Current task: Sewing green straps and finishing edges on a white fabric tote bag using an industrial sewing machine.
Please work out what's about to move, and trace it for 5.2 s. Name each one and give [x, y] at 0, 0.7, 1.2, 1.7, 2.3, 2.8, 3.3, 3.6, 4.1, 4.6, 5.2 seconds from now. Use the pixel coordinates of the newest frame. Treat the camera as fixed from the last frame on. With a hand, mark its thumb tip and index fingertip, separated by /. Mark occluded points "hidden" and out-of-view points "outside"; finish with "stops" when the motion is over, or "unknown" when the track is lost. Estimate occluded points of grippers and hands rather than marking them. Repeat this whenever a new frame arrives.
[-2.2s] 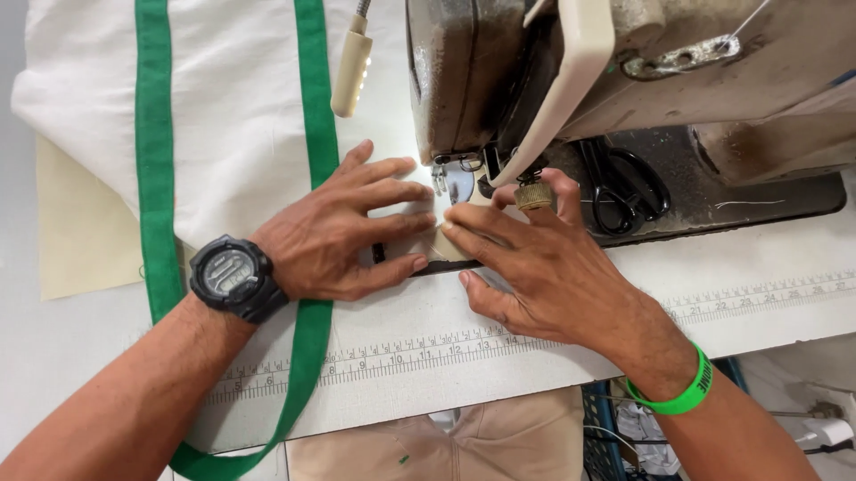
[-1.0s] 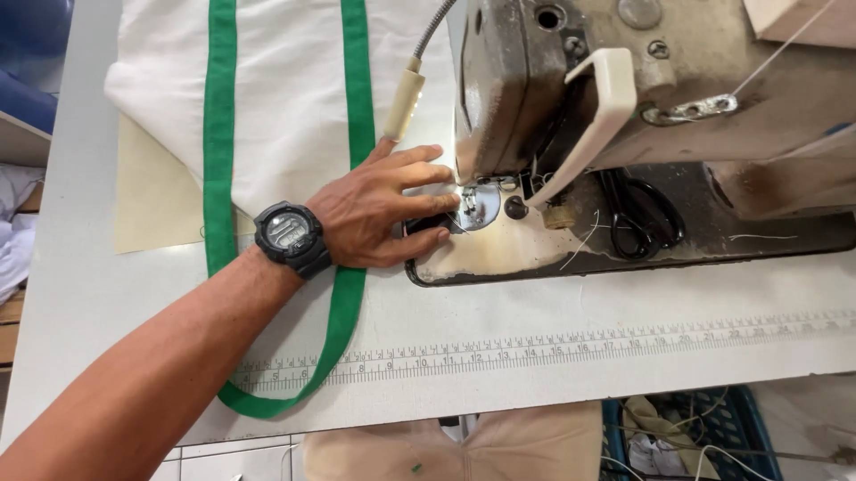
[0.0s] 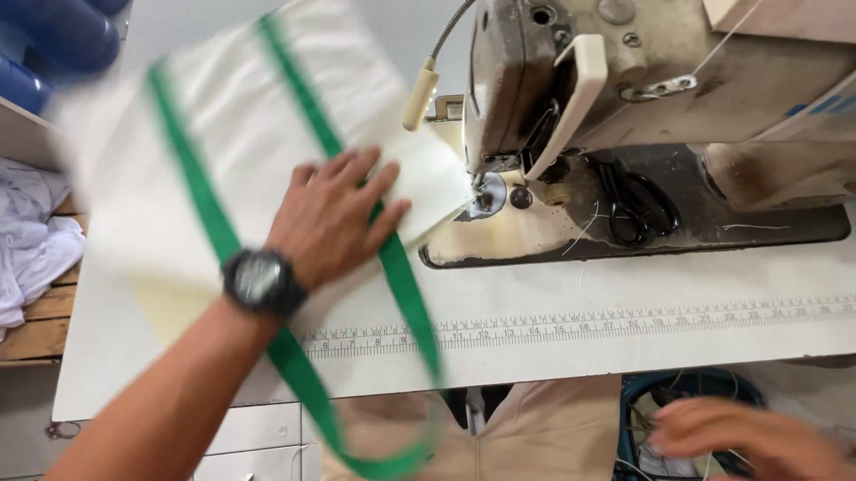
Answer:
white fabric tote bag with green straps: [254, 167] [317, 331] [315, 346] [313, 361] [319, 370] [324, 365] [346, 374] [332, 355] [325, 349] [318, 342] [318, 342]
left hand: [406, 208]/[399, 168] [397, 269]/[407, 211] [454, 315]/[455, 279] [445, 419]/[415, 412] outside/[403, 410] [326, 341]/[336, 271] [295, 306]/[279, 257] [127, 301]/[77, 285] [172, 220]/[138, 213] [156, 216]/[147, 221] [155, 195]/[145, 202]
right hand: [703, 469]/[662, 435] outside/[568, 479] outside/[521, 473] [524, 438]/[529, 431] [464, 415]/[471, 424] outside/[470, 448] outside/[478, 480] outside [494, 459]/[489, 444] [478, 456]/[485, 443] [477, 478]/[479, 472]

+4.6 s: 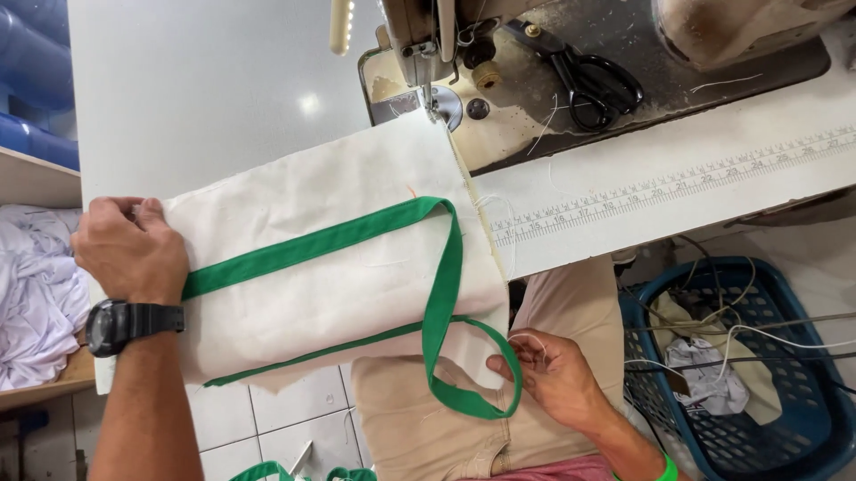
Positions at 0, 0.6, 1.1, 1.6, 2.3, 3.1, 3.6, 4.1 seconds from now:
white fabric tote bag with green straps: [321, 294] [319, 292] [321, 314] [320, 301] [314, 296] [313, 258] stops
left hand: [145, 207]/[138, 213] [136, 186]/[129, 194] [509, 478]/[526, 402] [450, 415]/[395, 418] [466, 238]/[460, 235] [484, 268]/[464, 236] [469, 243]/[469, 212] [467, 246]/[464, 218]
right hand: [490, 367]/[496, 355] [491, 384]/[492, 380] [512, 395]/[523, 405] [502, 405]/[508, 407] [492, 395]/[483, 396] [489, 286]/[493, 247] [484, 285]/[490, 237] [482, 266]/[488, 225]

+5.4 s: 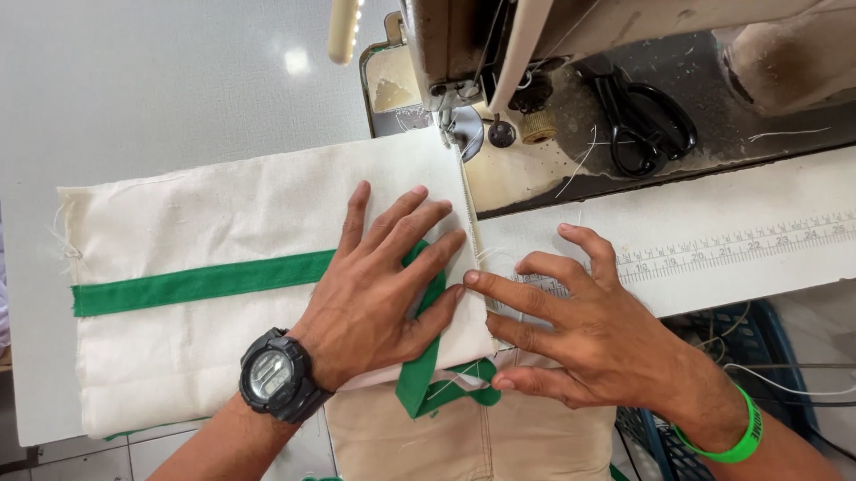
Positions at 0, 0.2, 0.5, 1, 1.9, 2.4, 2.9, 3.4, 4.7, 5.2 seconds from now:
white fabric tote bag with green straps: [274, 334] [274, 330] [272, 323] [276, 303] [269, 284] [278, 277] [277, 278] [279, 274] [284, 226] [287, 237]
left hand: [455, 288]/[461, 239] [455, 288]/[460, 237] [455, 286]/[460, 238] [454, 280]/[461, 236] [439, 217]/[450, 180] [456, 281]/[456, 258] [454, 284]/[461, 264] [451, 289]/[462, 275] [480, 462]/[467, 411] [309, 327]/[317, 316]
right hand: [496, 377]/[494, 329] [492, 379]/[493, 330] [486, 384]/[493, 330] [485, 383]/[495, 325] [473, 315]/[483, 259] [494, 387]/[493, 324] [495, 421]/[489, 339] [498, 426]/[489, 345] [542, 378]/[508, 319] [518, 388]/[528, 382]

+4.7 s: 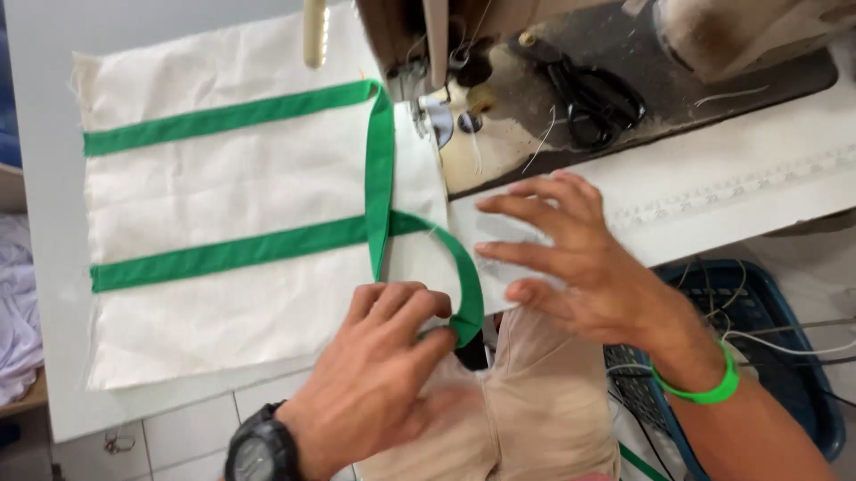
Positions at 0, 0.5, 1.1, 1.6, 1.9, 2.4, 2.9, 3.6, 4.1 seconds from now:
left hand: [462, 391]/[446, 343] [294, 271]/[299, 255] [434, 316]/[438, 318] [433, 311]/[420, 321] [458, 323]/[444, 312] [371, 223]/[370, 198] [450, 241]/[442, 227] [453, 200]/[456, 207] [358, 281]/[363, 286]
right hand: [506, 299]/[474, 255] [492, 321]/[499, 312] [496, 320]/[493, 312] [471, 354]/[463, 311] [473, 354]/[484, 328] [480, 353]/[464, 314] [477, 355]/[484, 323] [476, 356]/[474, 321] [480, 358]/[470, 323]

